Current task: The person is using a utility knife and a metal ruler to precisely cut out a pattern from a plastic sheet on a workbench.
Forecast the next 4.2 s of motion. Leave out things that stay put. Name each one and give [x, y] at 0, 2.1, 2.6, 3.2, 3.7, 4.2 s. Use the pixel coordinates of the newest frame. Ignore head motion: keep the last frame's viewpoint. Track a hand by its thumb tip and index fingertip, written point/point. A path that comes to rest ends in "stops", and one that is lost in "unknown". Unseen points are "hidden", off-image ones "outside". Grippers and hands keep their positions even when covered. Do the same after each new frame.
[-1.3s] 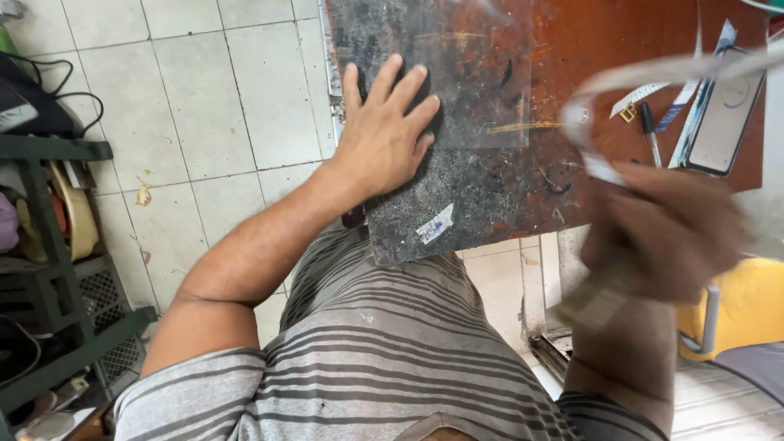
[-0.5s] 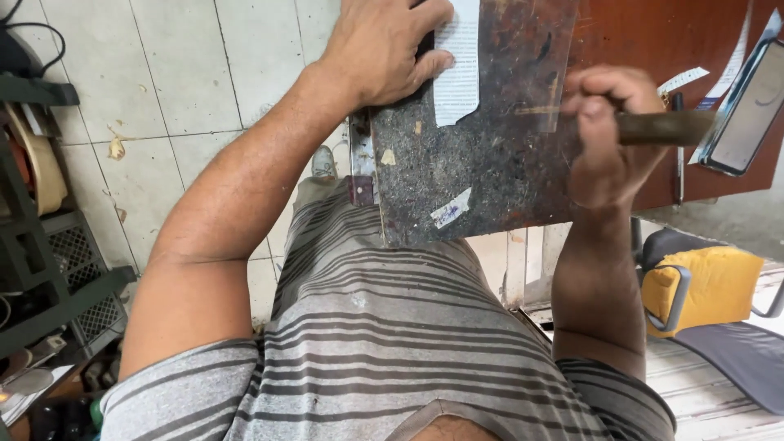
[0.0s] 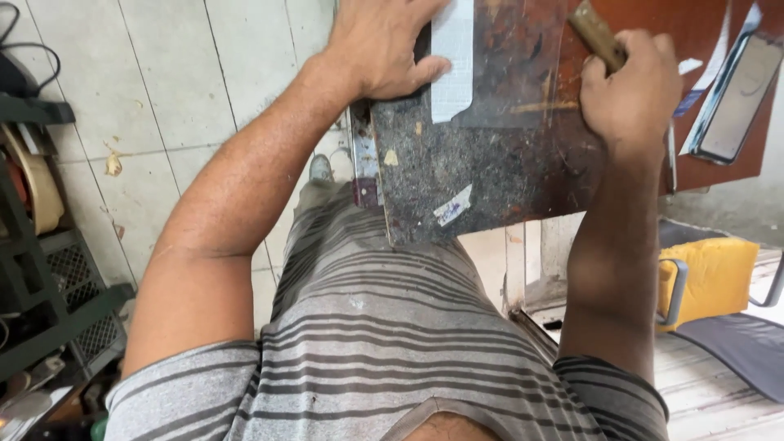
wooden-handled utility knife: [601, 40] [598, 62] stops
printed paper template strip: [454, 29] [444, 38] [444, 42] [448, 6] outside outside
right hand: [599, 59]/[613, 56] [446, 92]/[448, 72] [428, 110]/[447, 81] [435, 115]/[443, 76] stops

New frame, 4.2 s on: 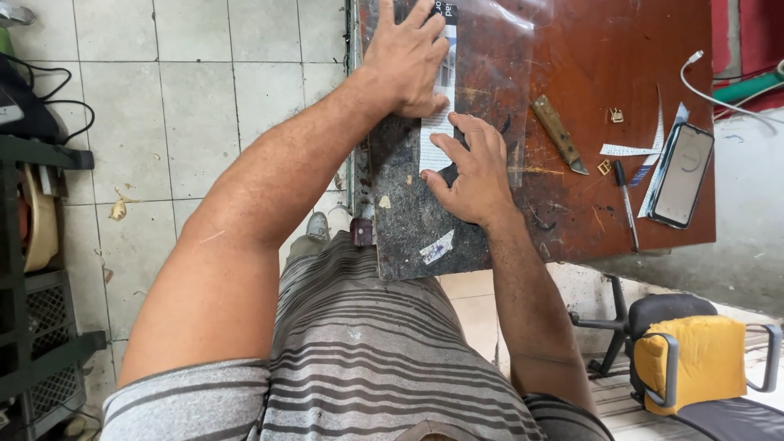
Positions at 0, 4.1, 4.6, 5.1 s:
printed paper template strip: [443, 86] [444, 103] [448, 83] [455, 82]

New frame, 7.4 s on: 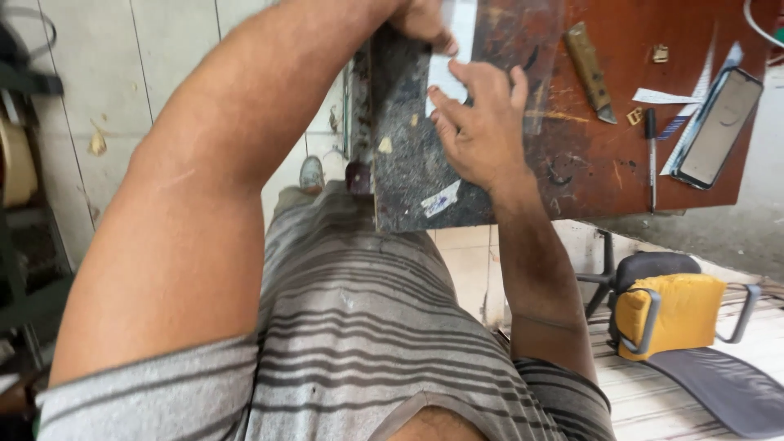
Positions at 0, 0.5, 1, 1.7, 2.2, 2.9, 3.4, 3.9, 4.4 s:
wooden-handled utility knife: [589, 72] [589, 72] [601, 53] outside outside outside outside outside outside
printed paper template strip: [458, 31] [462, 23] [466, 11] stops
left hand: [421, 68]/[417, 3] [446, 68]/outside [446, 78]/outside [453, 70]/outside [452, 75]/outside [449, 72]/outside [449, 74]/outside stops
right hand: [434, 117]/[430, 96] [457, 126]/[456, 93] [608, 91]/[621, 61] outside outside outside outside outside outside

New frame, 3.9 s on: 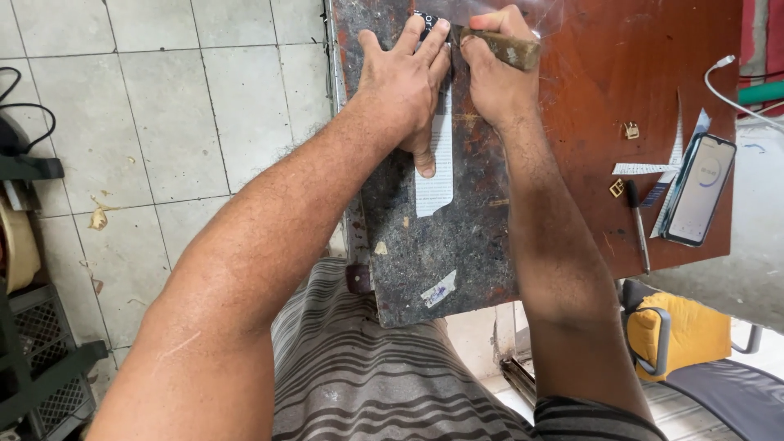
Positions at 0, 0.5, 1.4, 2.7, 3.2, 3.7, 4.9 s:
wooden-handled utility knife: [497, 45] [497, 54] [496, 77] [500, 75] [495, 87] [493, 99] [491, 142]
left hand: [433, 180]/[448, 45] [433, 177]/[448, 42] [434, 180]/[450, 46] [433, 181]/[446, 62] stops
right hand: [471, 42]/[469, 33] [470, 50]/[470, 43] [469, 72]/[470, 67] [473, 71]/[473, 63] [465, 74]/[468, 74] [466, 91]/[467, 85] [467, 131]/[466, 124]

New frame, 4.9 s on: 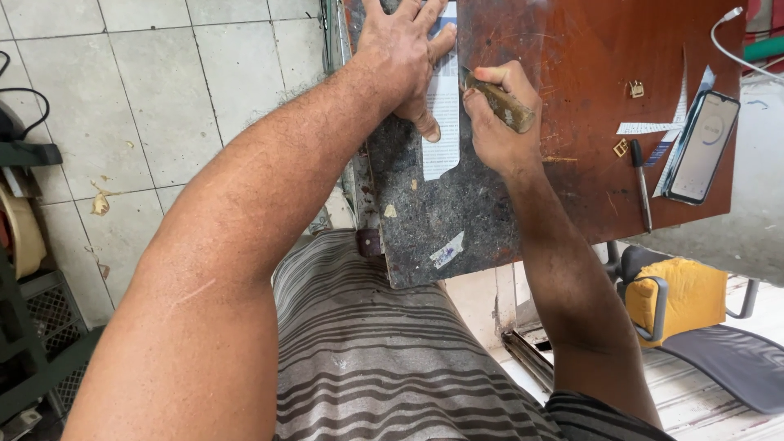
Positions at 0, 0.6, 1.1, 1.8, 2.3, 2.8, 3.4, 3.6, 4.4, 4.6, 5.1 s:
wooden-handled utility knife: [497, 100] [500, 126] [497, 144] [497, 171] [495, 189] [495, 206] [509, 281] [554, 244] [507, 3] [505, 4] outside
left hand: [439, 141]/[454, 20] [435, 143]/[447, 28] [434, 145]/[432, 60] [434, 144]/[427, 79] [430, 145]/[429, 102] [430, 144]/[436, 113] [432, 148]/[422, 106] [433, 136]/[443, 30] stops
right hand: [474, 88]/[473, 81] [475, 112]/[476, 103] [473, 130]/[477, 121] [470, 154]/[477, 145] [469, 174]/[478, 160] [470, 189]/[479, 177] [477, 269]/[484, 261] [514, 227]/[514, 215] outside outside outside

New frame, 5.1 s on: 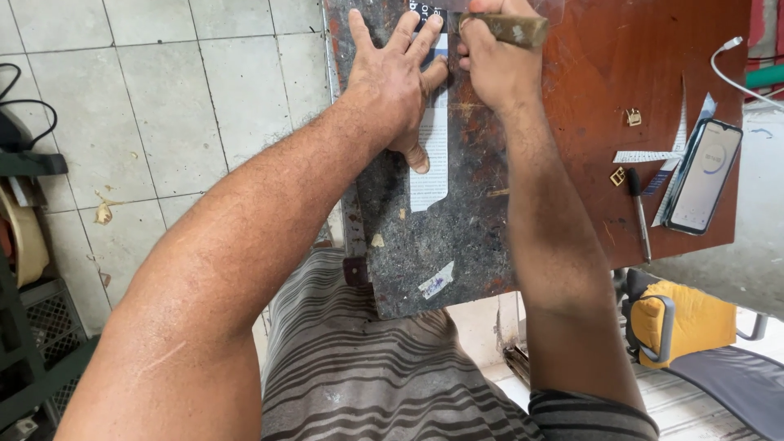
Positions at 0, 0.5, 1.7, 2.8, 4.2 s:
wooden-handled utility knife: [501, 27] [503, 71] [505, 158] [503, 167] [496, 166]
left hand: [428, 175]/[442, 65] [429, 172]/[446, 58] [428, 173]/[427, 104] [427, 173]/[432, 79] [427, 172]/[422, 114]
right hand: [469, 25]/[468, 14] [472, 68]/[472, 64] [473, 149]/[476, 149] [475, 151]/[476, 144] [470, 152]/[471, 149]

